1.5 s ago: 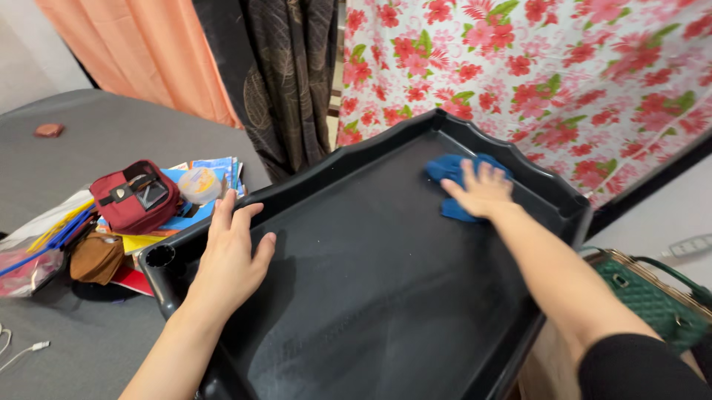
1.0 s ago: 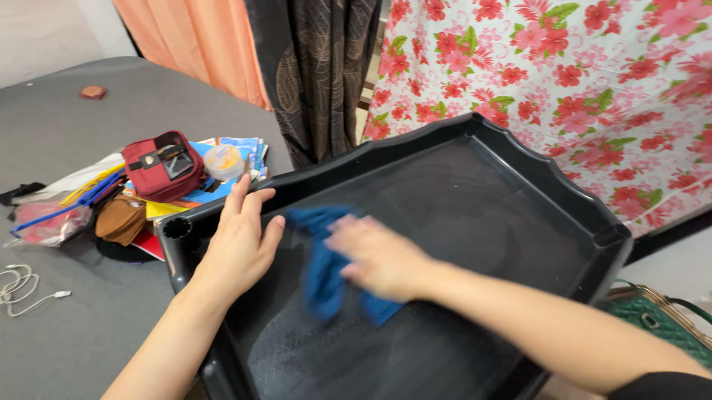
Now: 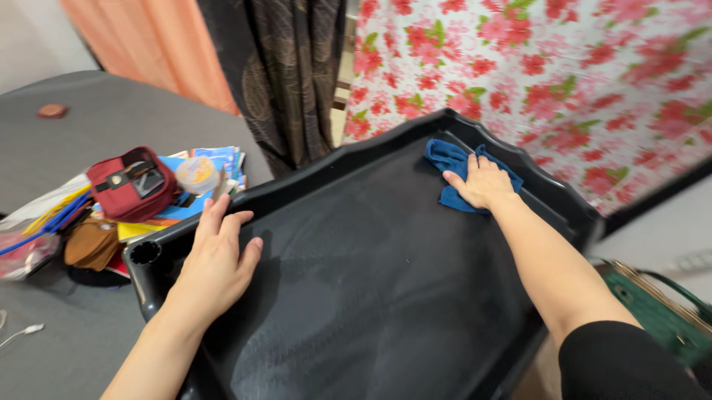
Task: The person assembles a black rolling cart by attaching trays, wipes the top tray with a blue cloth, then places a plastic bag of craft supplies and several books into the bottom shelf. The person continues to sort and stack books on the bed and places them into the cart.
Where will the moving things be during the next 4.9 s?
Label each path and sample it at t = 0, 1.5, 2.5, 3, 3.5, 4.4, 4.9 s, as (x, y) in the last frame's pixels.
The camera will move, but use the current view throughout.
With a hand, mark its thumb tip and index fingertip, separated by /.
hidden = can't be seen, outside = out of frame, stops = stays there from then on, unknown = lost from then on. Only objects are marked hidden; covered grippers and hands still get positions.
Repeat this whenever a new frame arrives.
blue cloth: (462, 171) (446, 200) (269, 281) outside outside (410, 321) (385, 248)
black tiered rolling cart: (367, 272) (367, 272) (367, 272) (367, 272) (376, 283) (396, 244) (418, 219)
left hand: (258, 243)/(247, 213) (205, 206)/(185, 182) (168, 201)/(150, 170) (211, 326)/(181, 293) outside/(193, 398) (298, 280)/(242, 225) (283, 215)/(252, 164)
right hand: (446, 174)/(476, 152) (424, 212)/(451, 197) (213, 297)/(210, 287) outside outside (372, 291)/(387, 311) (336, 233)/(361, 249)

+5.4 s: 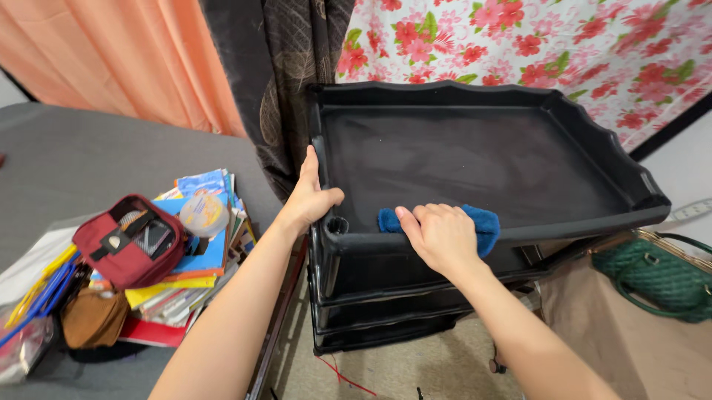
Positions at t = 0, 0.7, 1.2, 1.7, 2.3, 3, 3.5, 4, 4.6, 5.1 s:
blue cloth: (445, 224) (420, 209) (474, 207) (331, 238) (477, 274) (366, 248) (343, 262) (284, 360) (147, 372) (144, 377)
black tiered rolling cart: (456, 206) (447, 214) stops
left hand: (337, 198)/(307, 149) (317, 174)/(300, 133) (283, 156)/(276, 156) (272, 267)/(263, 266) (273, 327)/(264, 330) (285, 343)/(280, 345) (298, 339)/(298, 339) (265, 337)/(272, 334) (132, 359)/(106, 363) (153, 347)/(141, 344)
right hand: (399, 211)/(420, 229) (390, 198)/(408, 213) (432, 191)/(448, 207) (359, 243)/(361, 247) (471, 270)/(482, 278) (366, 230)/(360, 233) (339, 269)/(345, 272) (285, 344)/(279, 342) (310, 293)/(303, 297) (270, 292)/(270, 300)

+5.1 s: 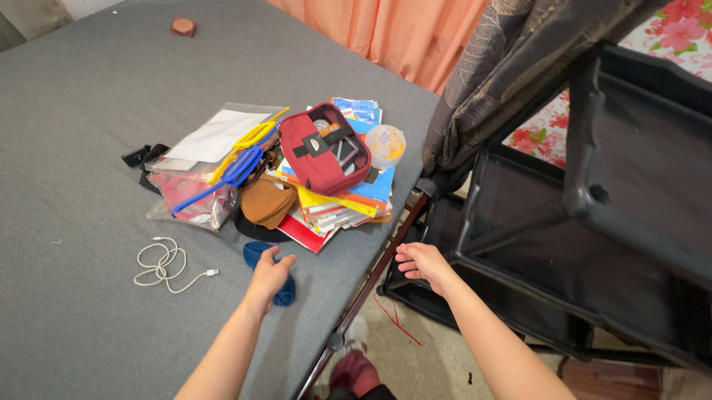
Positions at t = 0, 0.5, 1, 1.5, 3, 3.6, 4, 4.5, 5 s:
blue cloth: (270, 273) (278, 301) stops
maroon zip pouch with mesh window: (324, 148) (313, 146) (304, 159) (188, 259) (175, 349) stops
small round clear plastic container: (384, 146) (378, 146) (371, 159) (287, 219) (281, 269) stops
bunch of clear plastic handled bags with pink craft supplies: (211, 167) (211, 167) (211, 167) (211, 167) (202, 177) (188, 250) (234, 272) (357, 359) outside
left hand: (292, 256)/(278, 248) (302, 192)/(284, 207) (308, 192)/(293, 193) (199, 291)/(184, 285) (251, 178)/(244, 170) (166, 223)/(137, 226) (211, 252)/(207, 249) (371, 336)/(356, 324) outside
right hand: (404, 246)/(398, 252) (383, 166)/(406, 166) (369, 172)/(388, 169) (291, 216)/(307, 192) (324, 222)/(316, 175) (331, 232)/(334, 199) (312, 279)/(322, 258) (370, 309)/(370, 299) outside

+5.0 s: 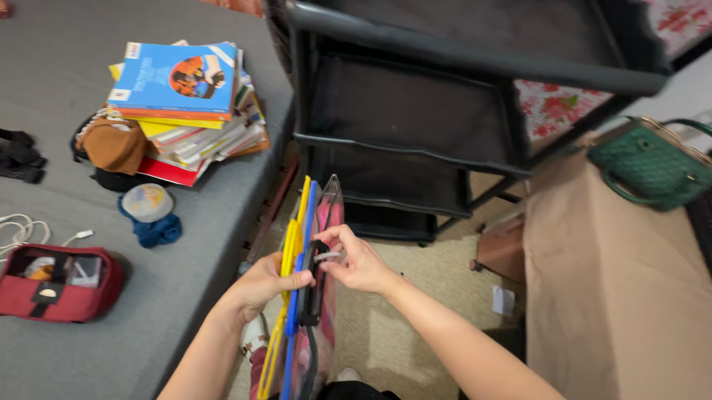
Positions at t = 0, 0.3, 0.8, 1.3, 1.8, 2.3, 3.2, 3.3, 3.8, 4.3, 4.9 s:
bunch of clear plastic handled bags with pink craft supplies: (306, 289) (366, 323) (377, 325) (373, 323) (375, 317) (388, 297) (387, 272) (390, 266) (394, 260) (371, 249) (363, 239)
left hand: (311, 277)/(311, 267) (363, 307)/(359, 298) (378, 310)/(368, 298) (384, 312)/(364, 303) (385, 292)/(364, 298) (406, 313)/(366, 290) (367, 262)/(371, 258) (370, 262)/(371, 261) (370, 261)/(372, 255) (340, 244)/(342, 242) (330, 230)/(342, 237)
right hand: (328, 266)/(323, 241) (379, 286)/(380, 275) (405, 318)/(412, 309) (395, 314)/(397, 304) (384, 284)/(383, 282) (436, 214)/(440, 212) (432, 297)/(421, 313) (432, 297)/(416, 314) (437, 274)/(427, 281) (414, 266)/(407, 268) (395, 253)/(391, 257)

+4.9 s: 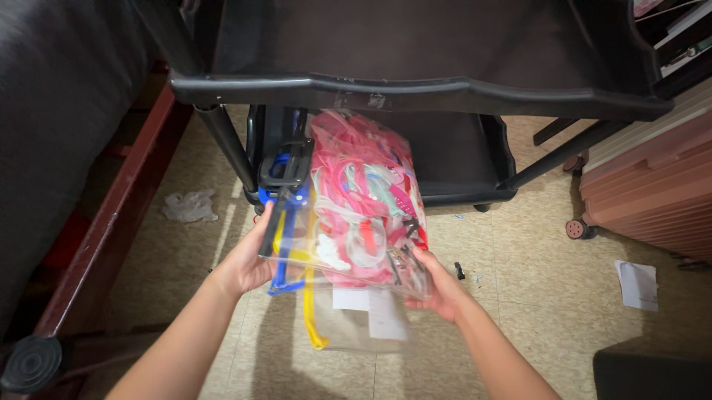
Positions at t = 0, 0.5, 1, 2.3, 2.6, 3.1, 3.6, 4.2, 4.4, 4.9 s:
bunch of clear plastic handled bags with pink craft supplies: (350, 222) (350, 219) (359, 199) (371, 169) (330, 208) (333, 208) (347, 207) (365, 196) (359, 191) (351, 197)
left hand: (271, 206)/(303, 220) (256, 198)/(273, 207) (262, 161)/(288, 163) (353, 214)/(353, 177) (281, 242)/(292, 224) (296, 241)/(264, 230) (296, 231)/(287, 224) (312, 237)/(303, 217) (312, 237)/(298, 218) (277, 241)/(262, 240)
right hand: (421, 251)/(411, 258) (426, 237)/(416, 239) (452, 218)/(438, 220) (463, 196)/(449, 191) (394, 241)/(381, 239) (386, 262)/(375, 256) (375, 255)/(363, 256) (447, 208)/(438, 193) (437, 189)/(428, 187) (390, 223)/(428, 212)

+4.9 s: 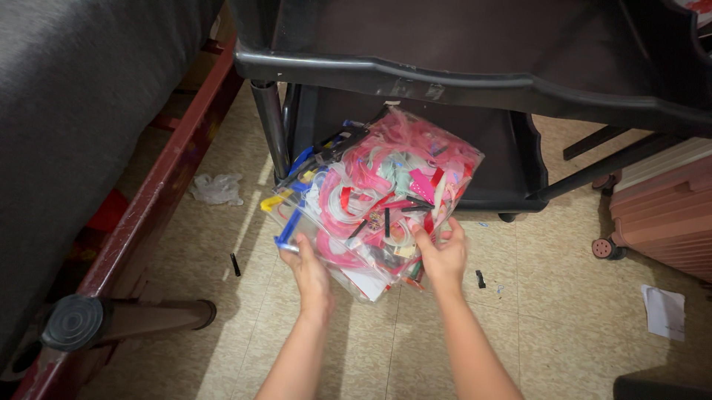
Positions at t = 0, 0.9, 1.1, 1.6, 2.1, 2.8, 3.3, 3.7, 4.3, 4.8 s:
bunch of clear plastic handled bags with pink craft supplies: (378, 200) (370, 192) (365, 200) (375, 203) (361, 159) (361, 146) (361, 150) (353, 150) outside outside
left hand: (302, 237)/(285, 236) (298, 209)/(298, 207) (292, 201)/(298, 198) (315, 218)/(316, 207) (334, 201)/(339, 206) (340, 192)/(341, 201) (320, 192)/(319, 187) (324, 205)/(326, 210) unknown
right hand: (415, 230)/(454, 223) (412, 244)/(408, 241) (409, 248)/(407, 251) (402, 263)/(404, 266) (421, 208)/(417, 214) (409, 201)/(427, 202) (409, 199)/(420, 203) (397, 200)/(415, 190) outside unknown

